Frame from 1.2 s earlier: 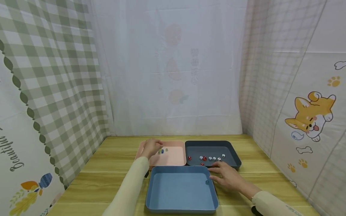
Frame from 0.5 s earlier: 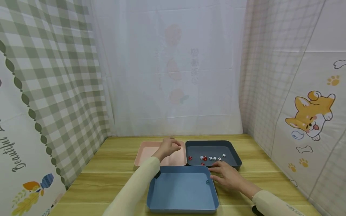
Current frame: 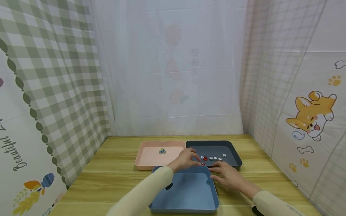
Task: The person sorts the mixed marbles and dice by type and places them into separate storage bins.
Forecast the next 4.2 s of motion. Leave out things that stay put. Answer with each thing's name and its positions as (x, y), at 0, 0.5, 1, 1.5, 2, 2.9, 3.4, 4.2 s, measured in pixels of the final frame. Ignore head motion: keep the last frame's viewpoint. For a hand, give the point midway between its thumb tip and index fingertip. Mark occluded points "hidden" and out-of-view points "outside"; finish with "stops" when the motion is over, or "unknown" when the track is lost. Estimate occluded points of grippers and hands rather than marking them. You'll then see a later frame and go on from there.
translucent blue-green glass marble: (208, 182) (208, 182) (208, 182) (208, 180) (201, 169) (173, 150) (162, 150) (167, 150)
left hand: (204, 165) (210, 179) (212, 184) (212, 183) (205, 172) (177, 152) (166, 151) (164, 148)

